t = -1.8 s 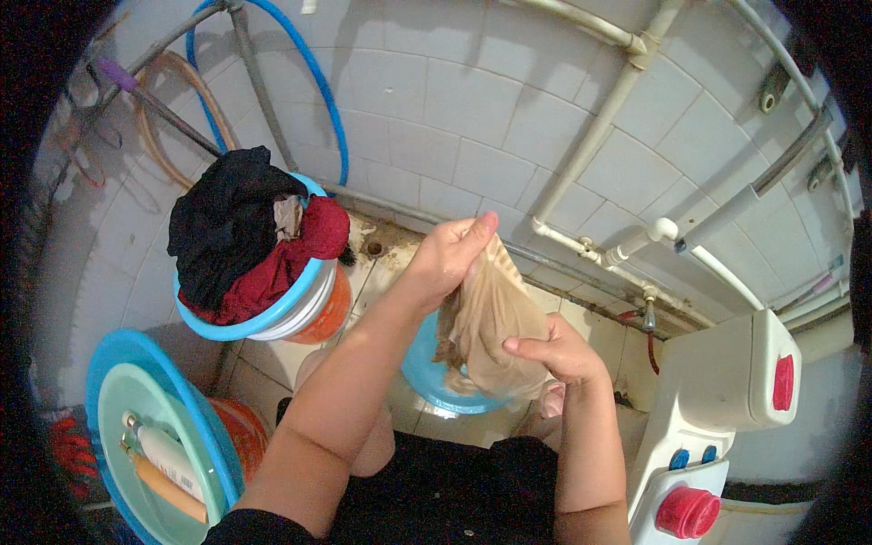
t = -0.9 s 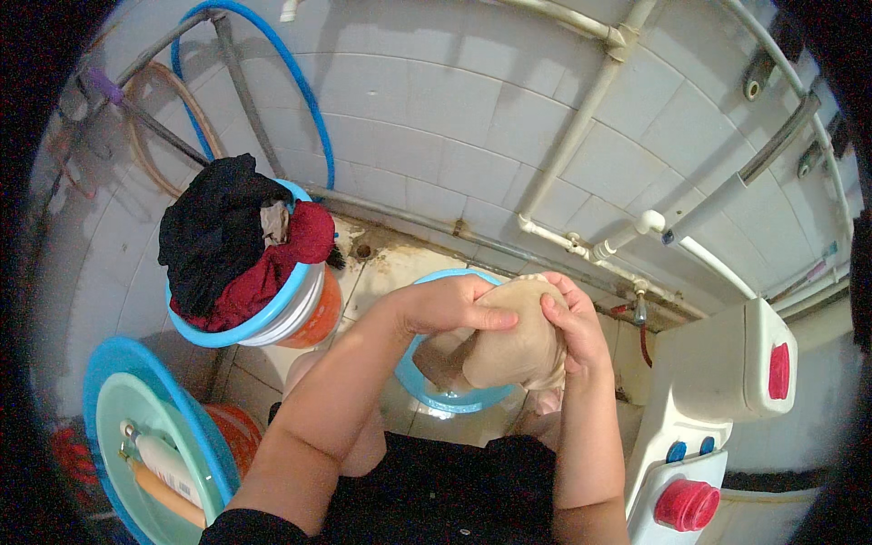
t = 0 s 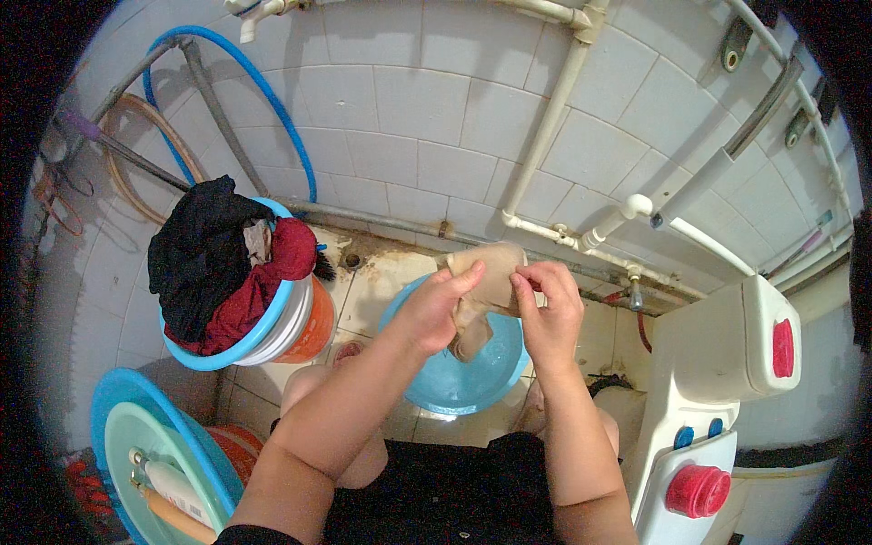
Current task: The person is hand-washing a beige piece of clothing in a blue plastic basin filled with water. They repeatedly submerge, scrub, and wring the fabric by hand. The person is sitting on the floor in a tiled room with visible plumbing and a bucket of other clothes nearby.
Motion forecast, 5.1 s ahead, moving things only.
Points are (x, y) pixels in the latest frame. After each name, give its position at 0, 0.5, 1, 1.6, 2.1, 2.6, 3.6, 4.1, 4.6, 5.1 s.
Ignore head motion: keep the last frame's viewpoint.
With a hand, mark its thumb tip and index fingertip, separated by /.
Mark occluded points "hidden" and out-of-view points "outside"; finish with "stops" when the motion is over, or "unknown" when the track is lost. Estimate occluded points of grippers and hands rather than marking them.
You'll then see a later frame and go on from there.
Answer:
beige garment: (485, 289) (469, 286) (443, 254) (483, 285) (504, 289) (480, 279) (465, 270) (453, 255) (469, 276) (488, 306)
left hand: (479, 263)/(497, 263) (446, 240)/(470, 240) (413, 218)/(446, 215) (459, 247)/(485, 247) (473, 251)/(497, 255) (460, 244)/(486, 245) (431, 228)/(459, 225) (412, 217)/(448, 215) (424, 221)/(462, 221) (452, 245)/(446, 240)
right hand: (516, 282)/(524, 274) (565, 262)/(559, 264) (543, 274)/(541, 270) (539, 277)/(516, 254) (556, 265)/(538, 252) (519, 283)/(535, 267) (565, 265)/(557, 265) (517, 285)/(536, 264) (481, 313)/(484, 293) (540, 279)/(535, 278)

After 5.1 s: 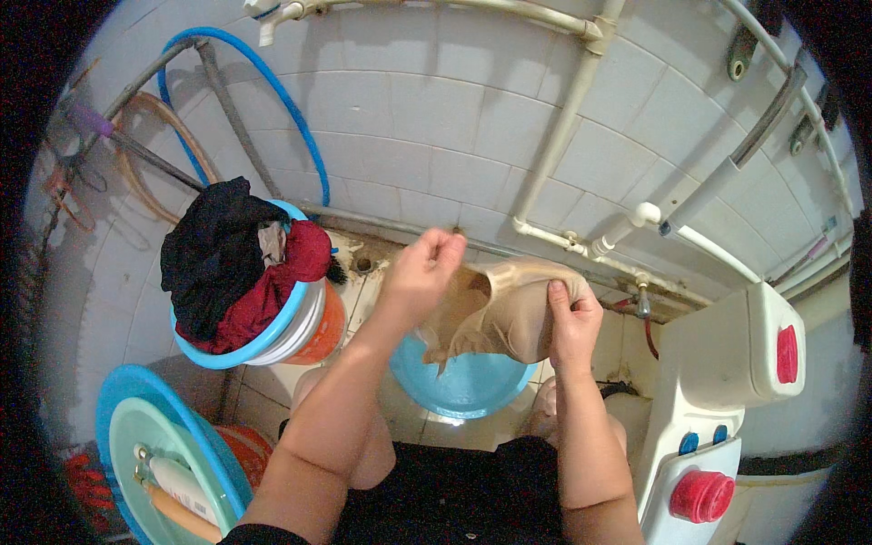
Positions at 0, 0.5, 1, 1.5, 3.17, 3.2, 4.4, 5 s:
beige garment: (499, 311) (504, 314) (478, 314) (481, 312) (507, 321) (498, 309) (508, 288) (532, 278)
left hand: (465, 250)/(458, 245) (483, 246)/(507, 262) (475, 270)/(489, 294) (430, 224)/(468, 239) (468, 266)/(504, 271) (457, 257)/(497, 260) (491, 284)/(521, 284) (513, 274)/(531, 269)
right hand: (549, 284)/(545, 283) (527, 293)/(528, 296) (467, 317)/(474, 318) (522, 317)/(520, 287) (534, 269)/(516, 271) (541, 269)/(514, 270) (530, 263)/(529, 261) (536, 292)/(513, 283)

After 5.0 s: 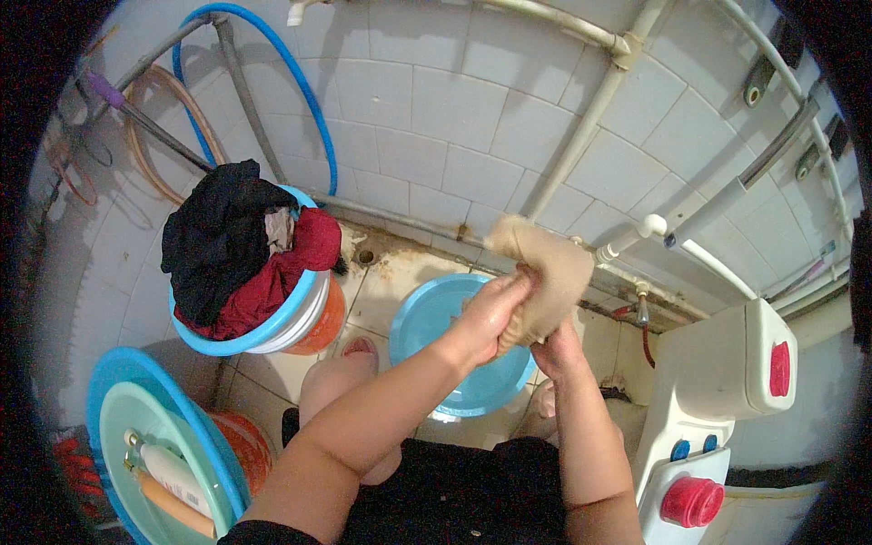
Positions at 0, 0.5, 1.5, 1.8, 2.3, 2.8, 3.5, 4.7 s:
beige garment: (545, 281) (464, 228) (462, 272) (473, 291) (487, 283) (490, 290) (471, 290) (568, 291)
left hand: (528, 276)/(544, 272) (420, 205)/(468, 192) (460, 234)/(487, 249) (496, 267)/(514, 282) (485, 257)/(503, 261) (497, 267)/(521, 277) (485, 273)/(502, 288) (522, 300)/(538, 347)
right hand: (548, 294)/(525, 284) (511, 323)/(514, 311) (480, 336)/(487, 316) (495, 301)/(507, 313) (541, 277)/(530, 287) (514, 302)/(527, 295) (496, 301)/(505, 308) (630, 271)/(622, 264)

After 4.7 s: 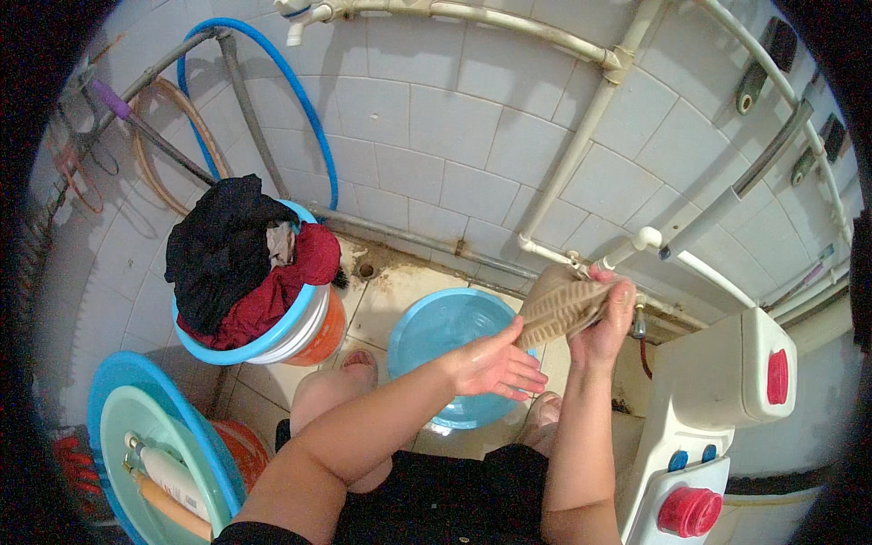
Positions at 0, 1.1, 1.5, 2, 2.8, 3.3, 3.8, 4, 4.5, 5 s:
beige garment: (561, 305) (505, 285) (493, 313) (500, 299) (537, 285) (502, 298) (511, 314) (516, 314) (514, 317) (528, 317)
left hand: (517, 314)/(533, 361) (495, 274)/(515, 271) (496, 307)/(517, 303) (500, 294)/(511, 289) (495, 274)/(528, 279) (483, 275)/(496, 273) (497, 299)/(503, 279) (499, 297)/(507, 277) (502, 293)/(510, 277) (499, 269)/(520, 274)
right hand: (623, 285)/(615, 278) (516, 322)/(525, 322) (533, 291)/(525, 299) (558, 292)/(544, 287) (552, 314)/(570, 320) (504, 330)/(557, 297) (495, 329)/(518, 316) (532, 303)/(526, 298) (529, 294)/(512, 288) (575, 290)/(557, 284)

